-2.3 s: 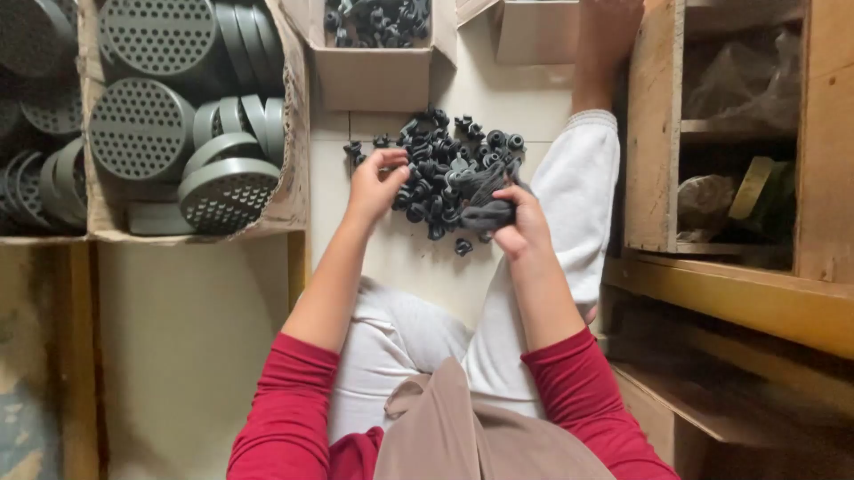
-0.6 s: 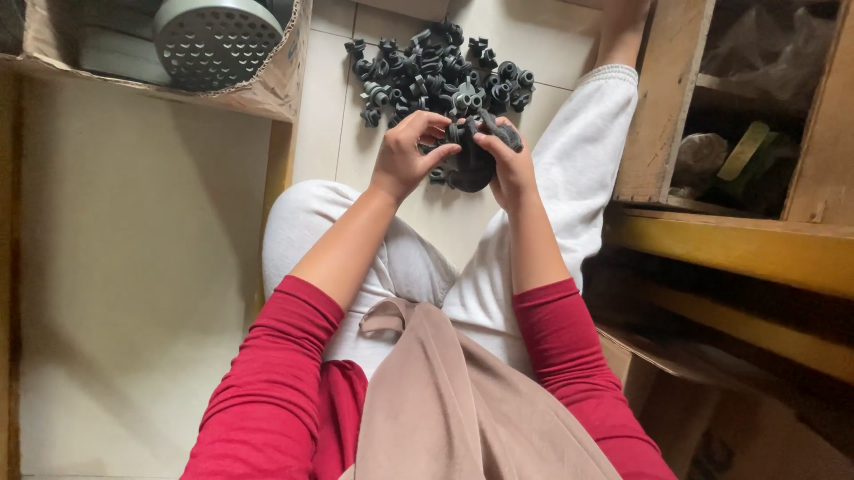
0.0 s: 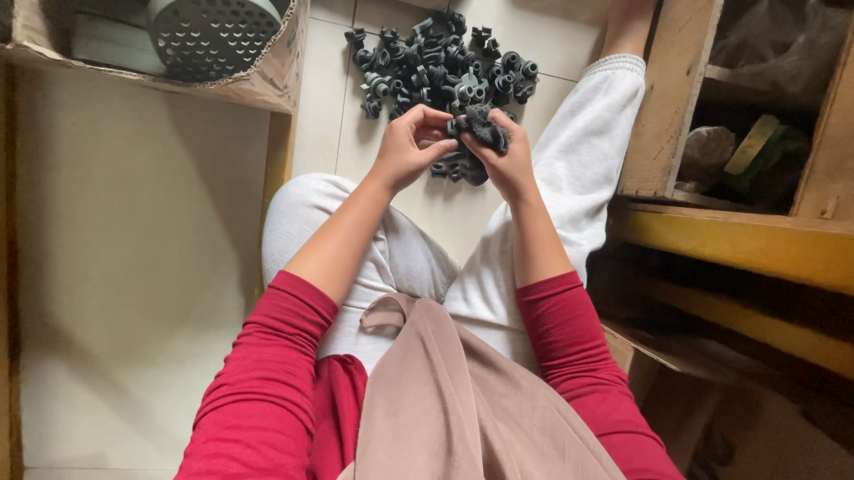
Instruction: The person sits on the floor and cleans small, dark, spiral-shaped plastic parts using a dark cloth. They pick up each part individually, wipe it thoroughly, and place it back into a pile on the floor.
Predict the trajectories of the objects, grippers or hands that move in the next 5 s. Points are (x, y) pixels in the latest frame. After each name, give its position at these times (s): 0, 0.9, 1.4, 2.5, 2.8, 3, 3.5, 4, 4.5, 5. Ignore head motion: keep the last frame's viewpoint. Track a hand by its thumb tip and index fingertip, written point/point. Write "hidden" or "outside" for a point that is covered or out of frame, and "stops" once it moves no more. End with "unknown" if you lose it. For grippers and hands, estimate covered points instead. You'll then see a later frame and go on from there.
dark gray cloth: (486, 132) (486, 137) (489, 140) (483, 129) (483, 129) (473, 136) (482, 127) (472, 129) (492, 121) (474, 150)
small dark spiral plastic part: (456, 127) (462, 135) (466, 150) (458, 125) (461, 130) (451, 118) (459, 129) (449, 125) (456, 115) (459, 123)
left hand: (457, 144)/(451, 117) (454, 146)/(460, 125) (468, 160)/(476, 135) (457, 132)/(457, 116) (462, 139)/(463, 125) (449, 120)/(450, 100) (457, 142)/(455, 123) (452, 136)/(441, 124) (451, 124)/(448, 104) (457, 132)/(448, 115)
right hand: (452, 131)/(470, 134) (471, 125)/(482, 128) (467, 130)/(483, 128) (468, 135)/(475, 129) (477, 135)/(480, 133) (466, 147)/(468, 137) (475, 135)/(477, 121) (459, 128)/(466, 125) (477, 113)/(478, 105) (469, 128)/(478, 126)

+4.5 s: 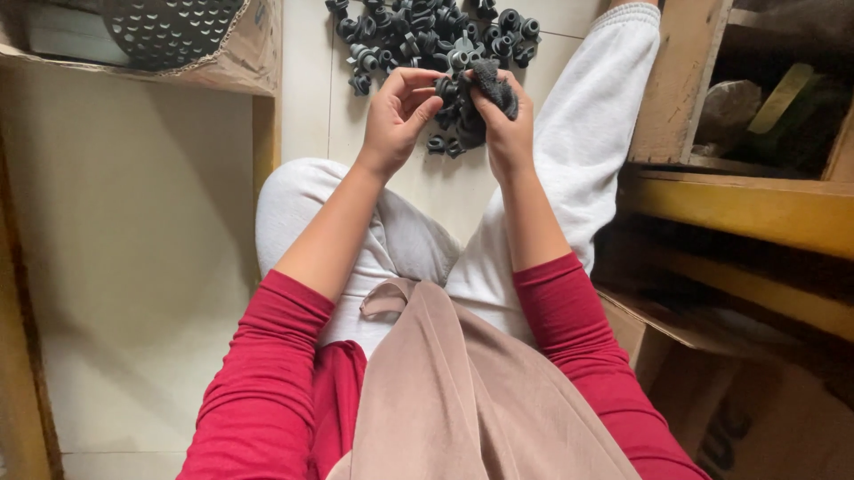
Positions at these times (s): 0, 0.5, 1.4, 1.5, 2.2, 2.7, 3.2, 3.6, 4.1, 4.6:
dark gray cloth: (487, 93) (470, 126) (477, 104) (476, 105) (486, 100) (477, 104) (453, 125) (478, 98) (467, 102) (480, 103)
small dark spiral plastic part: (447, 89) (450, 98) (443, 92) (443, 93) (446, 106) (447, 109) (431, 89) (448, 91) (438, 88) (457, 101)
left hand: (442, 100)/(438, 78) (449, 109)/(438, 89) (443, 108)/(429, 93) (441, 109)/(431, 94) (435, 95)/(446, 91) (435, 99)/(447, 97) (430, 89)/(427, 73) (443, 102)/(443, 83) (439, 103)/(439, 74) (451, 120)/(460, 91)
right hand: (471, 85)/(471, 77) (464, 102)/(473, 99) (452, 101)/(454, 93) (450, 105)/(453, 99) (470, 89)/(470, 81) (464, 90)/(463, 87) (435, 121)/(435, 116) (457, 94)/(456, 85) (452, 93)/(461, 89) (474, 89)/(475, 84)

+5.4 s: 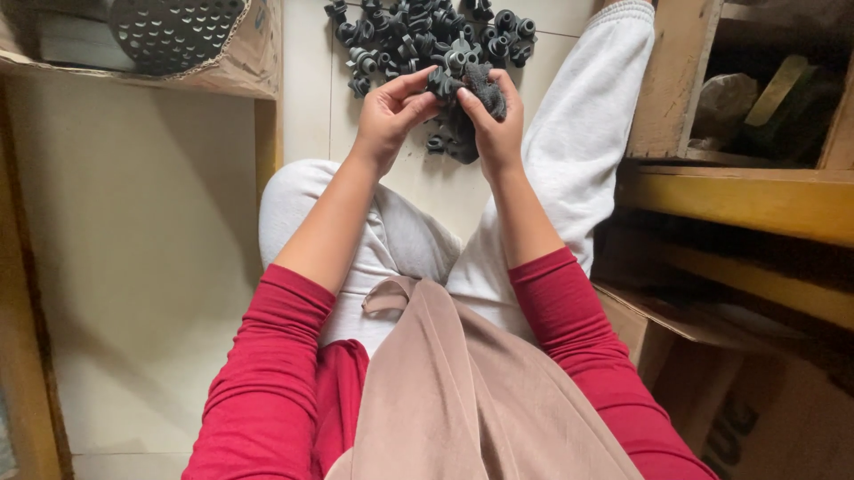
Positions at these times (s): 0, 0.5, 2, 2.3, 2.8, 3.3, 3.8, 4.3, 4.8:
dark gray cloth: (478, 104) (481, 99) (465, 101) (464, 103) (461, 114) (459, 107) (474, 115) (476, 118) (471, 109)
small dark spiral plastic part: (440, 84) (445, 91) (446, 110) (443, 109) (440, 110) (439, 102) (434, 92) (423, 85) (434, 99)
left hand: (434, 96)/(436, 69) (434, 102)/(435, 88) (438, 113)/(440, 107) (434, 111)/(434, 106) (432, 111)/(436, 105) (435, 106)/(438, 98) (422, 99)/(429, 83) (414, 92)/(425, 86) (422, 103)/(432, 107)
right hand: (462, 90)/(475, 87) (459, 95)/(470, 101) (454, 93)/(454, 88) (456, 106)/(453, 91) (456, 110)/(456, 106) (448, 111)/(461, 87) (472, 102)/(470, 92) (465, 117)/(467, 114) (439, 113)/(464, 110)

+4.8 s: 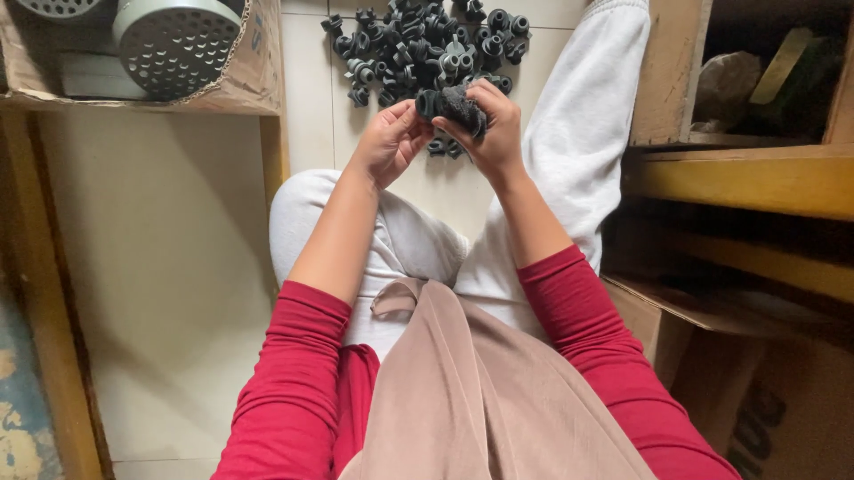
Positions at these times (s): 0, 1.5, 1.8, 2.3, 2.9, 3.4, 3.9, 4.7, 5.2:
dark gray cloth: (462, 111) (497, 136) (484, 137) (486, 122) (506, 99) (483, 122) (457, 111) (465, 111) (473, 109)
small dark spiral plastic part: (428, 104) (413, 84) outside outside hidden hidden hidden hidden hidden
small dark spiral plastic part: hidden hidden hidden hidden (385, 95) (403, 106) (428, 114) (428, 107) (432, 105)
left hand: (417, 108)/(427, 111) (406, 81)/(408, 84) outside outside (413, 148)/(399, 111) (404, 110)/(402, 101) (427, 128)/(429, 119) (419, 113)/(420, 100) (427, 116)/(423, 100)
right hand: (431, 117)/(456, 112) (522, 95)/(510, 101) (505, 93)/(495, 93) (509, 79)/(498, 80) (513, 82)/(505, 83) (482, 104)/(490, 97) (439, 102)/(441, 100) (441, 115)/(442, 102) (450, 112)/(446, 102)

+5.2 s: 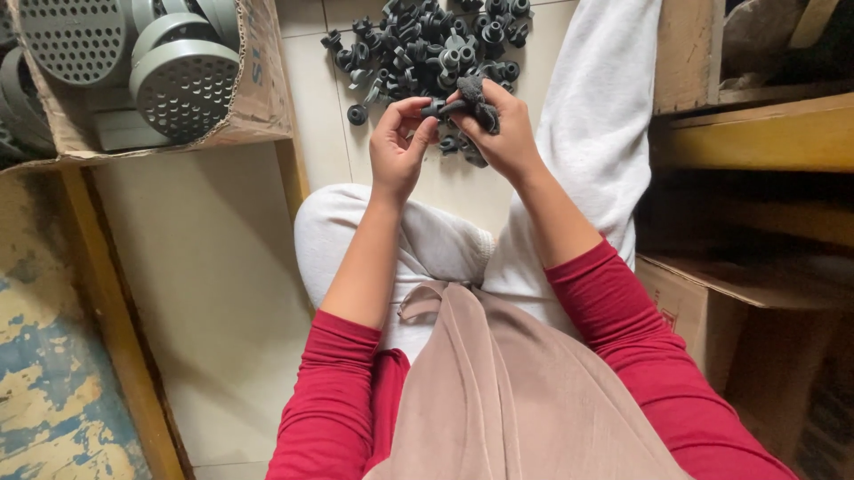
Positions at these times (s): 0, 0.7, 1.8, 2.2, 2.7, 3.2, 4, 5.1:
dark gray cloth: (478, 107) (464, 119) (462, 110) (465, 113) (490, 107) (463, 110) (471, 108) (466, 114)
small dark spiral plastic part: (436, 108) (431, 111) (436, 115) (440, 117) (436, 113) (433, 111) (438, 115) (443, 131)
left hand: (433, 120)/(427, 104) (414, 113)/(435, 101) (438, 120)/(441, 102) (440, 121)/(441, 102) (427, 116)/(434, 96) (425, 119)/(428, 98) (429, 118)/(435, 96) (436, 127)/(446, 116)
right hand: (454, 113)/(449, 104) (460, 133)/(470, 125) (442, 112)/(458, 115) (447, 119)/(464, 122) (467, 96)/(469, 94) (437, 114)/(442, 111) (462, 117)/(478, 112) (457, 124)/(471, 122)

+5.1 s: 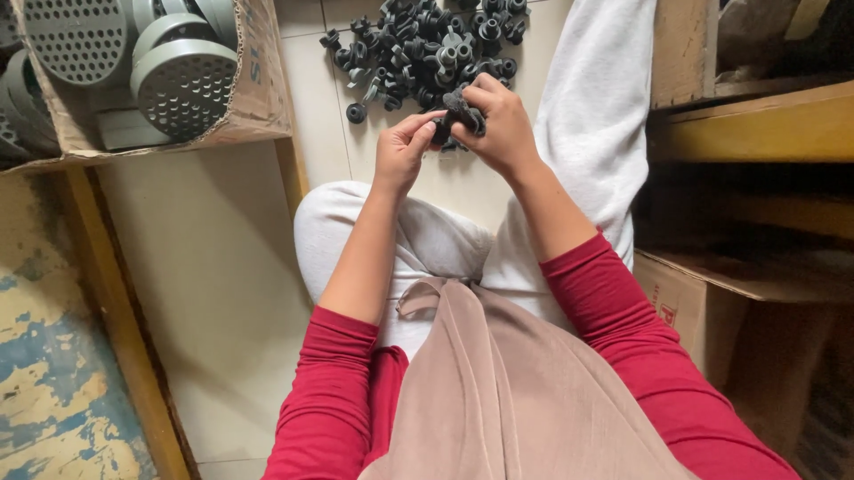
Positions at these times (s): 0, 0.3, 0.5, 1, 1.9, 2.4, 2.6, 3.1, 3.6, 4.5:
dark gray cloth: (463, 112) (461, 115) (473, 108) (476, 98) (465, 108) (469, 104) (476, 93) (470, 95) (465, 102) (468, 108)
small dark spiral plastic part: (442, 129) (440, 129) (435, 124) (427, 114) (432, 109) (433, 109) (436, 111) (428, 107) stops
left hand: (434, 125)/(444, 114) (432, 124)/(443, 112) (426, 118)/(439, 105) (416, 112)/(425, 95) (430, 122)/(421, 106) (435, 124)/(421, 108) (431, 124)/(423, 109) (416, 116)/(414, 104) (426, 118)/(414, 103) (420, 114)/(402, 84)
right hand: (455, 122)/(468, 119) (456, 127)/(465, 116) (467, 115)/(474, 111) (459, 103)/(461, 96) (449, 112)/(458, 111) (454, 104)/(468, 114) (460, 90)/(470, 97) (451, 99)/(464, 96) (444, 104)/(455, 103) (448, 110)/(452, 108)

